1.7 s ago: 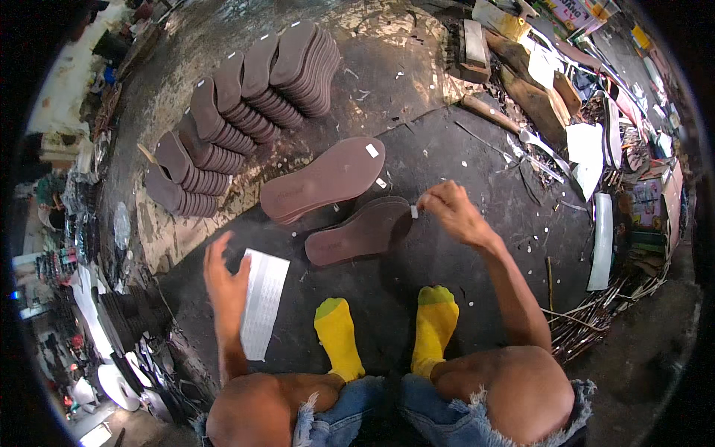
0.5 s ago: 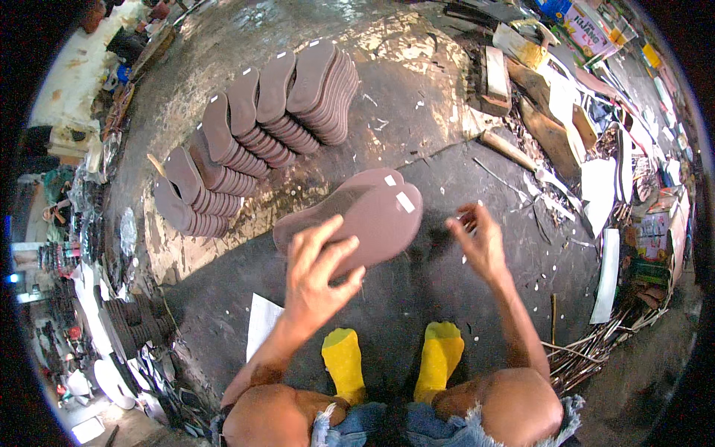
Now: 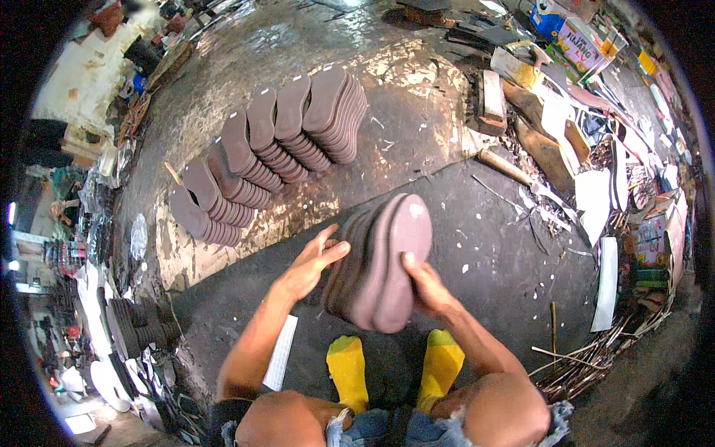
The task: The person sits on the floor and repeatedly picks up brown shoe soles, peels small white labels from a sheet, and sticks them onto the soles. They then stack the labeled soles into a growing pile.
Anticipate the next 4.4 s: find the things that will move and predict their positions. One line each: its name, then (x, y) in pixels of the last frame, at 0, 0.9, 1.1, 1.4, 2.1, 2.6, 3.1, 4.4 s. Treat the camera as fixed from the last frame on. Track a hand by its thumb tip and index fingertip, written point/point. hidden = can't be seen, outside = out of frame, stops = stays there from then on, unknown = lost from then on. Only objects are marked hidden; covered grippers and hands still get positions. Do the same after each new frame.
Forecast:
stack of brown shoe soles: (380, 263) (394, 271) (397, 281) (425, 231) (369, 120) (366, 113) stops
stack of brown shoe soles: hidden hidden hidden hidden (123, 328) (123, 328) (152, 313) (371, 283)
left hand: (356, 256)/(339, 229) (389, 297)/(354, 256) (384, 305)/(370, 264) (384, 265)/(374, 226) (211, 374)/(213, 371) (135, 347)/(154, 351) (149, 347)/(127, 336) (165, 317)/(152, 304)
right hand: (400, 253)/(396, 246) (419, 275)/(434, 249) (439, 272)/(437, 248) (477, 213)/(435, 211) (391, 87)/(386, 96) (490, 96)/(480, 92) (179, 298)/(141, 274) (389, 252)/(399, 212)

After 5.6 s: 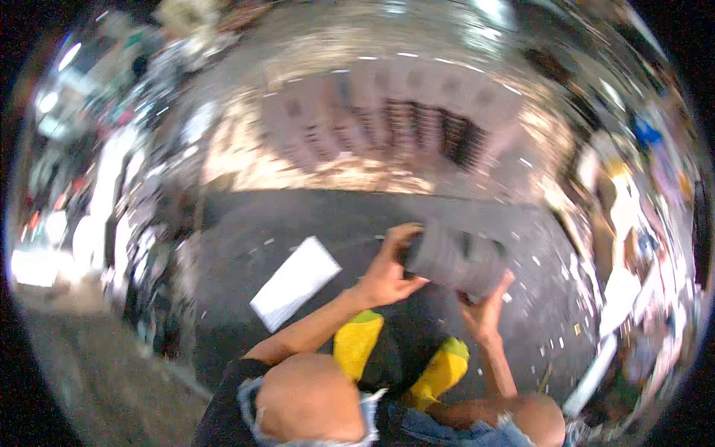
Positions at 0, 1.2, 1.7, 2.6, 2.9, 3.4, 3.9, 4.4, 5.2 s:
stack of brown shoe soles: (456, 259) (445, 270) stops
white label sheet: (295, 283) (280, 290) (442, 238) (564, 377) stops
white label sheet: (592, 374) (592, 374) (592, 374) (603, 358) (600, 357) (587, 370) (622, 369) (578, 276) (497, 284)
left hand: (429, 281)/(420, 227) (284, 284)/(271, 252) (434, 255)/(425, 211) (305, 143)/(310, 131) (286, 164)/(289, 153) (299, 169)/(303, 160) (283, 170)/(289, 158) (444, 235)/(439, 174) (452, 275)/(460, 257)
right hand: (464, 292)/(502, 261) (538, 266)/(551, 252) (479, 294)/(475, 275) (584, 367)/(590, 372) (584, 367)/(587, 374) (582, 378)/(587, 383) (600, 376)/(602, 389) (543, 297)/(549, 262) (467, 270)/(476, 262)

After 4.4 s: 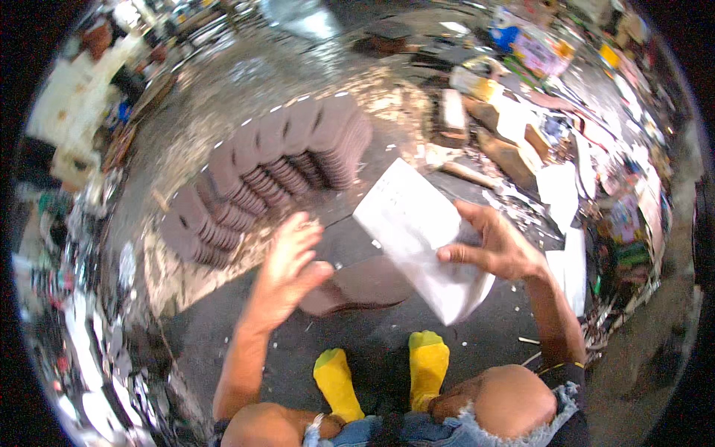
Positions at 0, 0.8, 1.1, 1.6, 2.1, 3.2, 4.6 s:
white label sheet: (422, 237) (348, 290) (348, 300) (350, 302) (344, 295) (264, 312) (264, 312)
left hand: (316, 268)/(297, 217) (354, 291)/(354, 273) (345, 280)/(346, 271) (336, 276)/(346, 270) (343, 277)/(340, 272) (251, 283)/(241, 267) (336, 312)/(343, 288)
right hand: (447, 260)/(439, 225) (364, 280)/(364, 270) (372, 275)/(371, 261) (365, 282)/(360, 254) (361, 285)/(363, 239) (427, 269)/(427, 272) (414, 280)/(415, 262)

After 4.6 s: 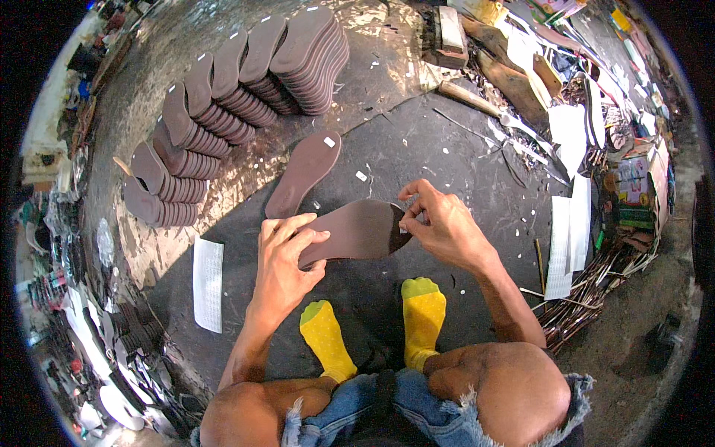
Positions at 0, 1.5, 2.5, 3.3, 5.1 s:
white label sheet: (208, 284) (208, 284) (200, 251) (293, 265) (313, 241)
left hand: (317, 264)/(322, 236) (291, 217)/(282, 186) (220, 262)/(217, 254) (303, 226)/(303, 217) (325, 230)/(315, 214)
right hand: (408, 222)/(408, 200) (405, 218)/(404, 189) (410, 201)/(411, 169) (339, 227)/(333, 211) (346, 232)/(343, 187)

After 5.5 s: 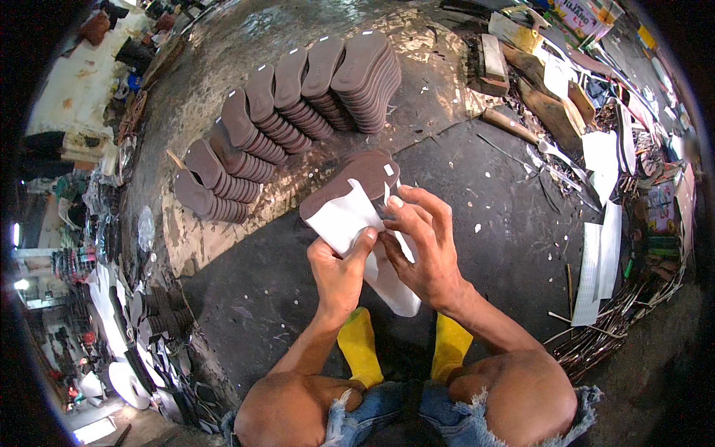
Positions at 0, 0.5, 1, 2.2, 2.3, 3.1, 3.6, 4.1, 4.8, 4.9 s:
white label sheet: (363, 240) (360, 242) (260, 280) (260, 280) (260, 280) (260, 280) (260, 280) (325, 219) (347, 227) (347, 227)
left hand: (371, 232)/(363, 218) (345, 231)/(341, 225) (364, 271)/(366, 243) (342, 219)/(340, 189) (352, 237)/(350, 207) (380, 271)/(384, 244) (309, 238)/(281, 212) (300, 238)/(303, 215) (369, 238)/(363, 227) (368, 238)/(363, 230)
right hand: (383, 240)/(384, 201) (387, 240)/(396, 196) (442, 244)/(448, 236) (442, 224)/(443, 203) (436, 228)/(437, 206) (432, 231)/(419, 193) (478, 210)/(489, 176) (381, 237)/(388, 198) (390, 237)/(390, 225) (390, 238)/(390, 226)

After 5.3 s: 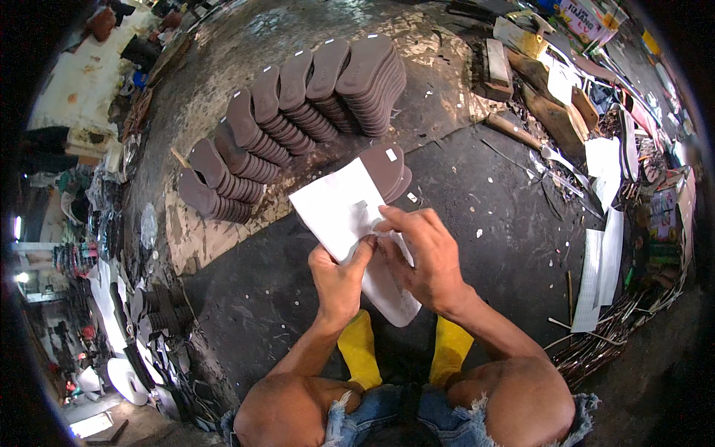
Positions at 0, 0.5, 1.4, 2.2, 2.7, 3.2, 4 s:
stack of brown shoe soles: (384, 173) (384, 173) (384, 173) (364, 197) (394, 241) (392, 222) (431, 95)
white label sheet: (355, 232) (284, 285) (271, 279) stops
left hand: (366, 236)/(368, 233) (286, 266)/(274, 245) (379, 262)/(381, 232) (367, 193)/(347, 176) (390, 257)/(368, 220) (391, 262)/(361, 226) (306, 239)/(301, 222)
right hand: (388, 245)/(387, 209) (456, 221)/(454, 217) (431, 235)/(430, 217) (384, 209)/(384, 207) (424, 243)/(437, 213) (426, 251)/(443, 215) (444, 79)/(453, 87)

